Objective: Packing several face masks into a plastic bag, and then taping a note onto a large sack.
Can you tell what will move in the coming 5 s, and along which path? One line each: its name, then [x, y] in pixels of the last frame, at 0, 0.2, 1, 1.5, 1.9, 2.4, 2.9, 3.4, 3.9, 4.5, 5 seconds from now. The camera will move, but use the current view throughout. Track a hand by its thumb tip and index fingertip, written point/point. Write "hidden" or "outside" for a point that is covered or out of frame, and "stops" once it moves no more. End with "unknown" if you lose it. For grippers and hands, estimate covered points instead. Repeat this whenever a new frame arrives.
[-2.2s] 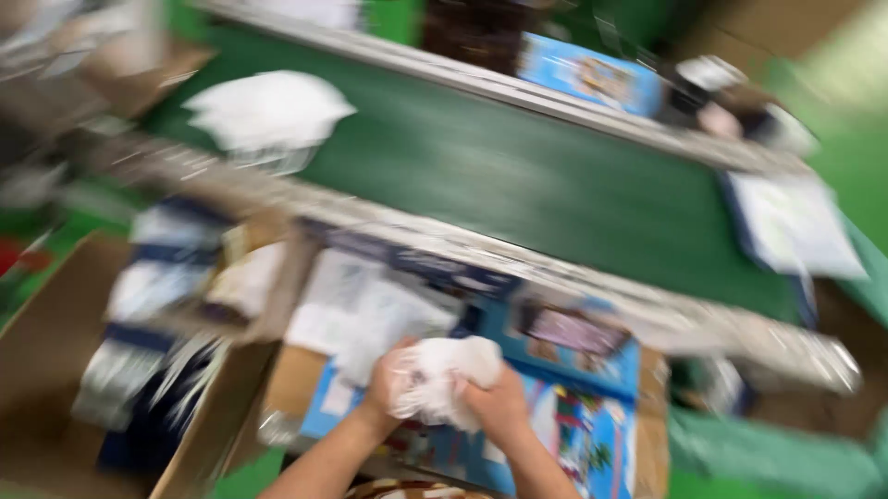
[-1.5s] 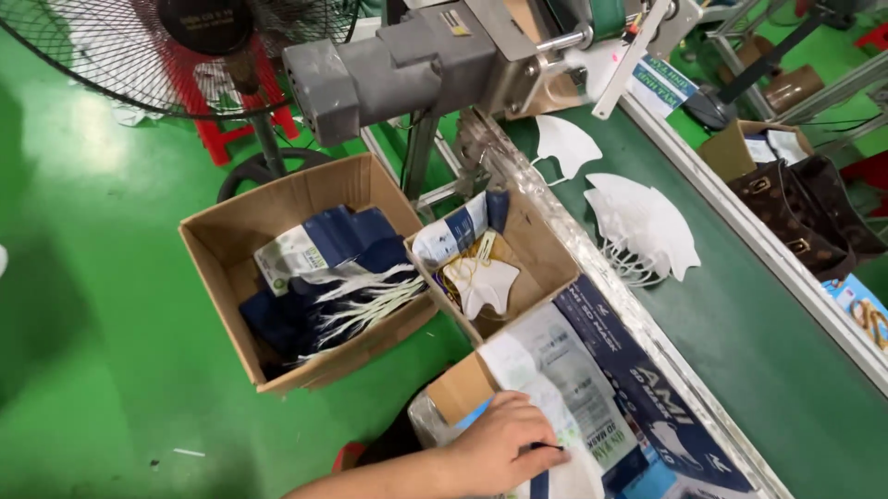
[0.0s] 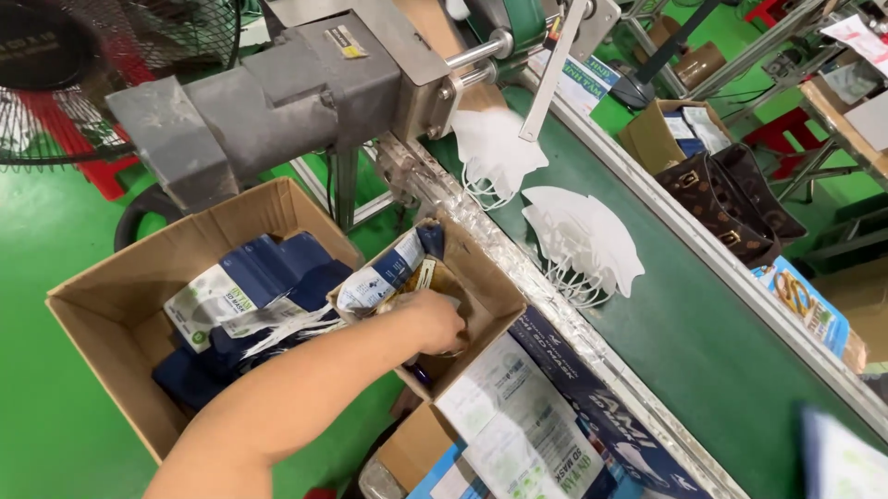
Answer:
white mask-shaped note: [441, 298] [462, 290] [256, 369] [328, 376] [473, 432] [574, 492] [579, 442] [569, 430] stops
blue marker pen: hidden hidden [415, 319] [467, 286] [493, 455] outside [572, 466] [560, 468] [557, 460] [558, 452] [558, 488]
left hand: [455, 345]/[450, 330] [462, 338]/[440, 322] [235, 381]/[239, 374] [305, 398]/[315, 369] [440, 490]/[436, 440] [527, 484]/[512, 476] outside/[528, 466] [518, 498]/[522, 464] [516, 497]/[521, 461] [514, 496]/[519, 460] [513, 494]/[510, 463]

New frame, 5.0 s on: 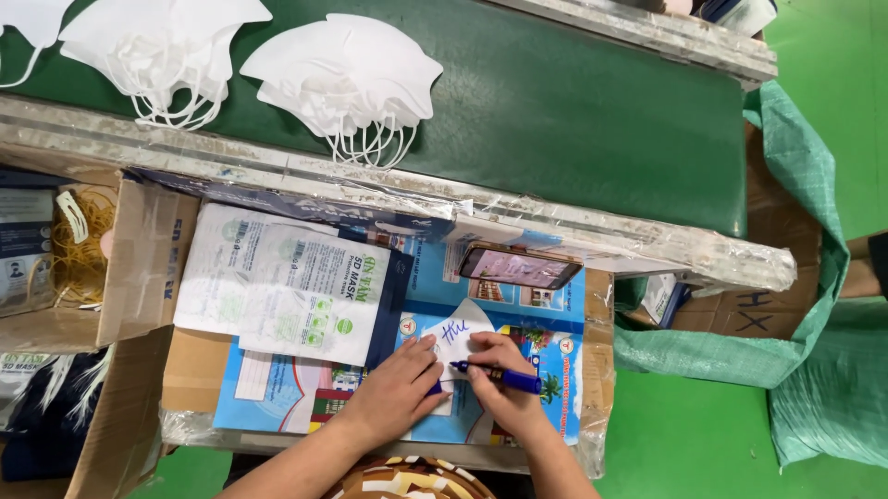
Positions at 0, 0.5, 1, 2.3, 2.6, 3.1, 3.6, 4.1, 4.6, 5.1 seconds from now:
blue marker pen: [499, 376] [501, 377] [501, 371] [511, 358] [509, 356] [513, 353] [518, 363] [517, 363] [518, 363] [523, 356]
right hand: [472, 369]/[473, 357] [469, 373]/[472, 361] [471, 365]/[473, 354] [481, 353]/[482, 345] [480, 350]/[480, 340] [485, 344]/[485, 335] [491, 354]/[491, 346] [483, 361]/[485, 352] [489, 358]/[489, 351] [495, 349]/[494, 344]

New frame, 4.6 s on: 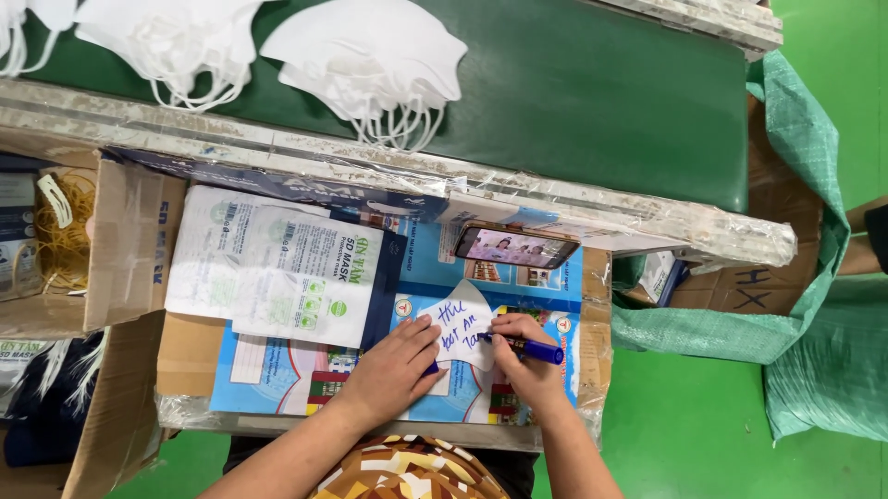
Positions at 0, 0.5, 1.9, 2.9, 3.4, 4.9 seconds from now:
white mask-shaped note: [462, 324] [461, 323] [457, 320] [459, 313] [464, 316] [628, 305]
blue marker pen: [524, 347] [529, 340] [528, 343] [472, 350] [477, 350] [618, 320]
left hand: [442, 374]/[437, 348] [440, 372]/[436, 345] [439, 369]/[433, 343] [437, 367]/[437, 330] [426, 358]/[436, 333] [563, 330]/[552, 311]
right hand: [495, 342]/[495, 335] [501, 333]/[500, 328] [496, 336]/[497, 326] [456, 358]/[456, 345] [468, 344]/[456, 344] [585, 316]/[596, 292]

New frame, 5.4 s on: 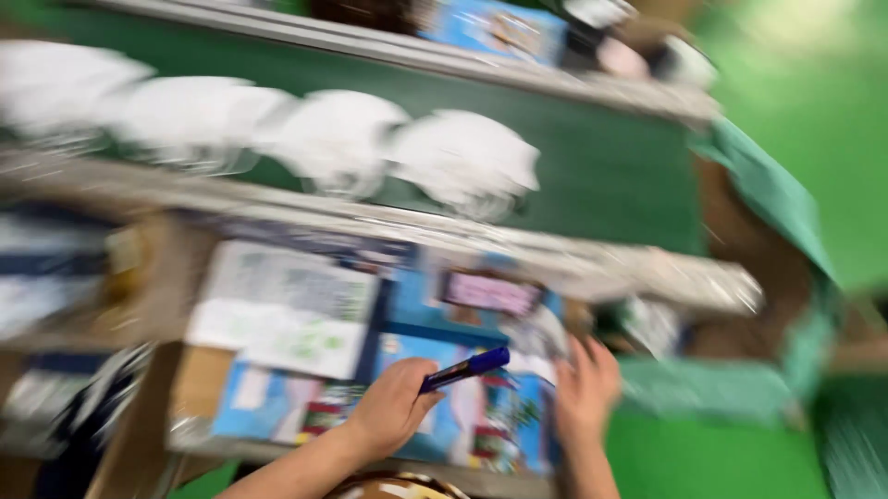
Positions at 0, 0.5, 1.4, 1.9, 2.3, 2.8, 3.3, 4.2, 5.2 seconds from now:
blue marker pen: [465, 369] outside outside [7, 213] stops
stack of white face masks: [465, 159] [465, 159] [586, 168] [420, 328] [396, 357] [414, 356] [414, 343] [443, 357] [403, 347]
white and navy plastic mask bag: [316, 319] [316, 319] [316, 319] [316, 319] [316, 319] [316, 319] [316, 319] [302, 284] [348, 380]
left hand: [434, 391]/[431, 367] [69, 251]/[21, 220] [564, 193]/[569, 177] [335, 313]/[330, 244] [351, 353]/[375, 330] [349, 340]/[368, 326] [378, 360]/[403, 299] [358, 307]/[355, 290] [380, 316]/[377, 305]
right hand: [560, 366]/[574, 345] [542, 355]/[546, 342] [447, 396]/[455, 378] [434, 367]/[443, 346] [382, 392]/[433, 321] [479, 365]/[475, 352] [397, 377]/[425, 328] [447, 368]/[451, 347] [387, 375]/[389, 358]

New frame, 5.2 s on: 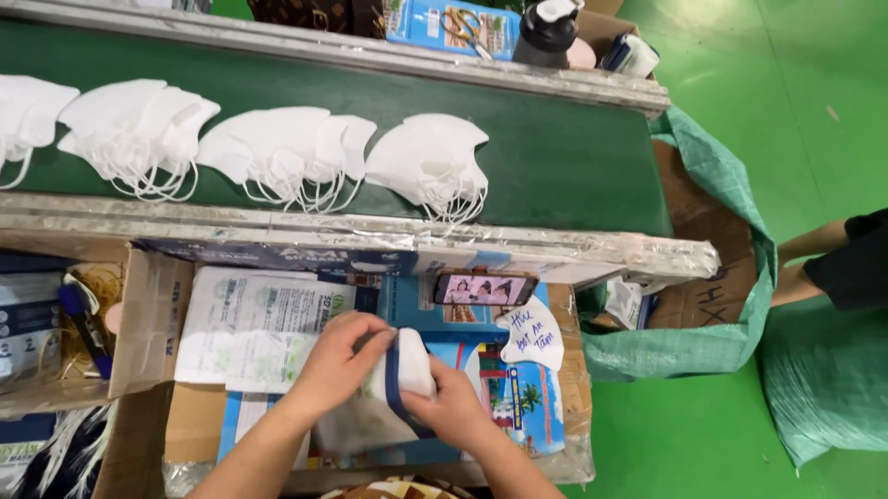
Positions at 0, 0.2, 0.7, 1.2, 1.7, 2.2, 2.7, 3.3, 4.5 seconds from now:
stack of white face masks: [429, 162] [429, 162] [429, 162] [410, 167] [438, 357] [420, 374] [585, 428] [394, 388] hidden
white and navy plastic mask bag: [372, 405] [380, 391] [396, 422] [614, 234] [614, 234] hidden hidden hidden hidden
white and navy plastic mask bag: [298, 335] [298, 335] [298, 335] [298, 335] [298, 335] [298, 335] [302, 328] [321, 328] [375, 398]
left hand: [390, 339]/[384, 329] [410, 360]/[405, 357] [419, 373]/[412, 367] [430, 199]/[421, 167] [404, 363]/[395, 277] [407, 387]/[424, 328] [362, 339]/[360, 315] [378, 339]/[370, 339] [375, 356]/[373, 348]
right hand: [405, 393]/[403, 377] [412, 403]/[412, 398] [442, 381]/[440, 379] [549, 356]/[534, 328] [458, 375]/[466, 342] [409, 406]/[423, 348] [493, 386]/[480, 372] [413, 391]/[418, 351] [403, 394]/[403, 358]

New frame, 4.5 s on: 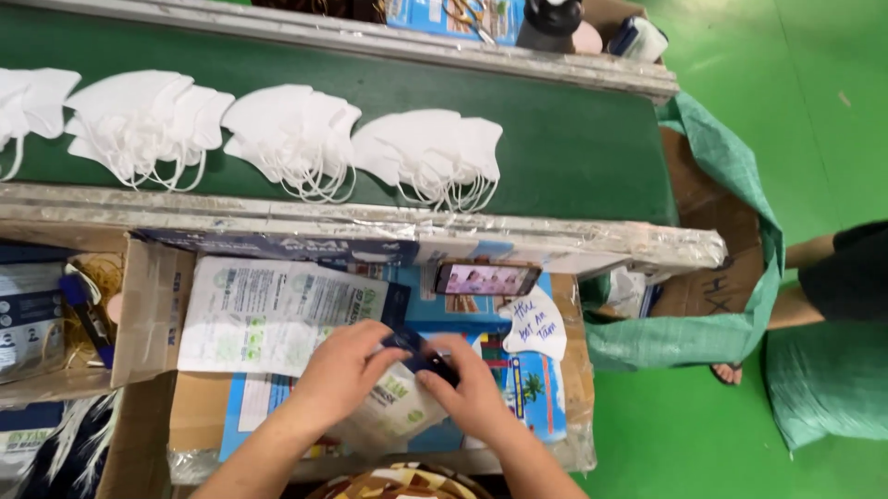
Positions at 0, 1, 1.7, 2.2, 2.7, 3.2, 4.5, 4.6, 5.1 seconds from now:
stack of white face masks: [427, 152] [466, 145] [438, 348] [430, 389] [428, 397] [431, 364] [496, 393] [497, 352] [441, 365]
white and navy plastic mask bag: [395, 395] [655, 164] [655, 164] [655, 164] [655, 164] hidden hidden hidden hidden
white and navy plastic mask bag: [326, 322] [326, 322] [326, 322] [326, 322] [326, 322] [326, 322] [348, 314] [354, 318] [393, 314]
left hand: [390, 350]/[388, 343] [430, 166]/[433, 144] [394, 308]/[411, 263] [374, 327]/[429, 324] [358, 359]/[348, 313] [411, 384]/[431, 334] [394, 352]/[396, 325] [393, 353]/[396, 334] [401, 359]/[393, 357]
right hand: [416, 389]/[417, 354] [522, 364]/[508, 351] [479, 353]/[484, 340] [441, 421]/[435, 427] [477, 403]/[467, 390] [430, 393]/[448, 341] [501, 379]/[498, 367] [483, 375]/[485, 356] [441, 369]/[439, 353]

